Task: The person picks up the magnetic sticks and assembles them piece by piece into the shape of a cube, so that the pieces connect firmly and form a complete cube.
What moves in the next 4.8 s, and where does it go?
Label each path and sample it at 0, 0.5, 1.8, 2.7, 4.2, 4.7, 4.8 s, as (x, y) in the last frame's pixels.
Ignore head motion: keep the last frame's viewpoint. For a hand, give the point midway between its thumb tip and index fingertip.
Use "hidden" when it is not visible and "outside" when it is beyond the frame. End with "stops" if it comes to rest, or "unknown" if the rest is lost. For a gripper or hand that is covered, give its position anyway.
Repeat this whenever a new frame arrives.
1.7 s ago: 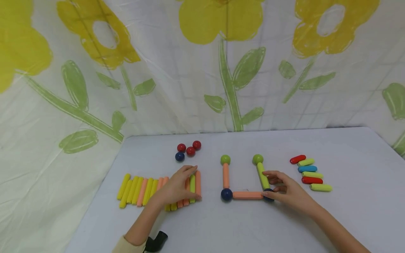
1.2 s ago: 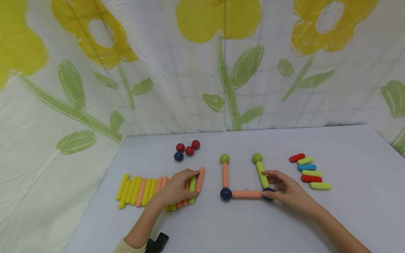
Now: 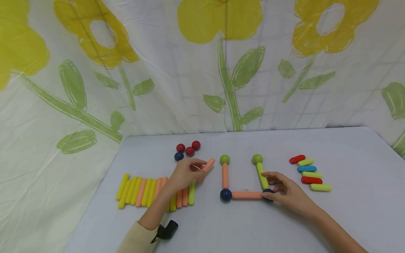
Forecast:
long pink magnetic stick: (206, 169) (220, 152) (239, 156) (241, 160) stops
left hand: (203, 168) (217, 152) (235, 155) (237, 158) (202, 174) (194, 186) (193, 187)

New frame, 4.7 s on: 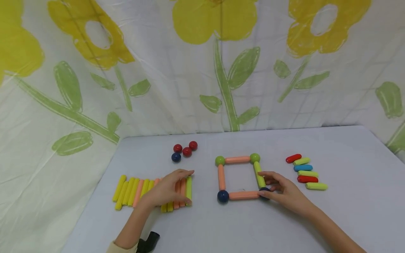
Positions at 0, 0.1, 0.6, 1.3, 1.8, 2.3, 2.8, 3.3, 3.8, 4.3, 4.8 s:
long lime-green magnetic stick: (189, 190) (189, 190) (191, 186) (207, 180) (219, 175) (226, 173) (231, 176) stops
short lime-green magnetic stick: (317, 186) (317, 186) (317, 186) (317, 186) (317, 186) (316, 186) (317, 186) (318, 182) (293, 174) (268, 160) (251, 157)
left hand: (191, 186) (190, 188) (192, 185) (207, 173) (220, 168) (225, 167) (231, 171) (232, 173) (232, 174) stops

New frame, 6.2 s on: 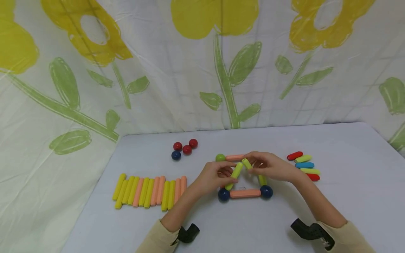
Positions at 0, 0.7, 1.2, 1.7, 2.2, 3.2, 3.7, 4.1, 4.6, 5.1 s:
left hand: (235, 174) (235, 175) (237, 176) (237, 176) (237, 177) (236, 180) (216, 177) (190, 179) (182, 190) (182, 190)
right hand: (242, 166) (244, 159) (245, 156) (249, 152) (250, 156) (250, 159) (255, 164) (258, 167) (256, 170) (256, 170)

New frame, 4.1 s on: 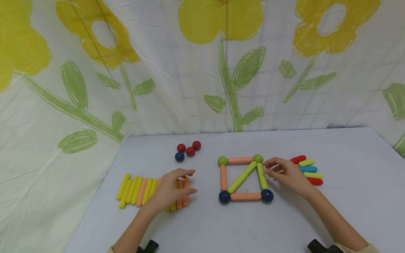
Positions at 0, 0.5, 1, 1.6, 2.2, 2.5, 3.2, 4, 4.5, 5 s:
long pink magnetic stick: (186, 192) (186, 192) (186, 192) (189, 178) (198, 162) (206, 154) (221, 147) stops
left hand: (194, 180) (185, 191) (185, 191) (187, 176) (194, 160) (202, 151) (219, 148) (220, 149) (216, 149) (198, 160)

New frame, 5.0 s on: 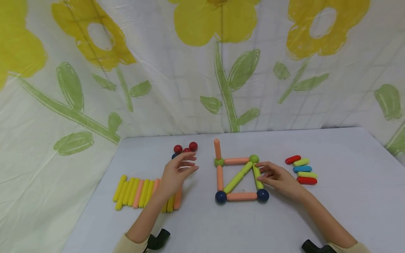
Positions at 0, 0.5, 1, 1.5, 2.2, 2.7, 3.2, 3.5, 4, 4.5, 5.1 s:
long pink magnetic stick: (178, 199) (178, 199) (179, 194) (180, 186) (189, 176) (208, 172) (219, 178) (220, 179) (221, 182) stops
left hand: (194, 161) (180, 184) (179, 195) (180, 185) (185, 172) (204, 165) (218, 178) (219, 181) stops

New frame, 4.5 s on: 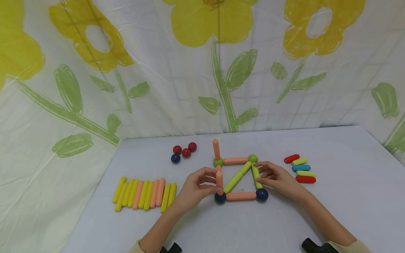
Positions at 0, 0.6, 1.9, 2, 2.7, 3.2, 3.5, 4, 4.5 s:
long pink magnetic stick: (235, 161) (235, 161) (234, 157) (234, 157) (254, 161) (254, 167) stops
long lime-green magnetic stick: (233, 183) (233, 183) (230, 178) (230, 178) (232, 169) stops
short lime-green magnetic stick: (246, 167) (246, 167) (244, 164) (244, 164) (253, 173) (249, 177) stops
long pink magnetic stick: (216, 150) (216, 150) (215, 145) (215, 145) (245, 138) (253, 141) stops
long pink magnetic stick: (220, 183) (219, 183) (215, 178) (215, 178) (217, 152) (218, 146) stops
magnetic stick-and-ball frame: (239, 179) (239, 179) (236, 174) (236, 174) (240, 171) (238, 171) stops
left hand: (217, 181) (218, 183) (217, 187) (216, 187) (211, 161) (212, 154) (205, 156) (176, 175) (172, 197)
right hand: (253, 173) (253, 173) (247, 159) (247, 159) (261, 175) (258, 182) stops

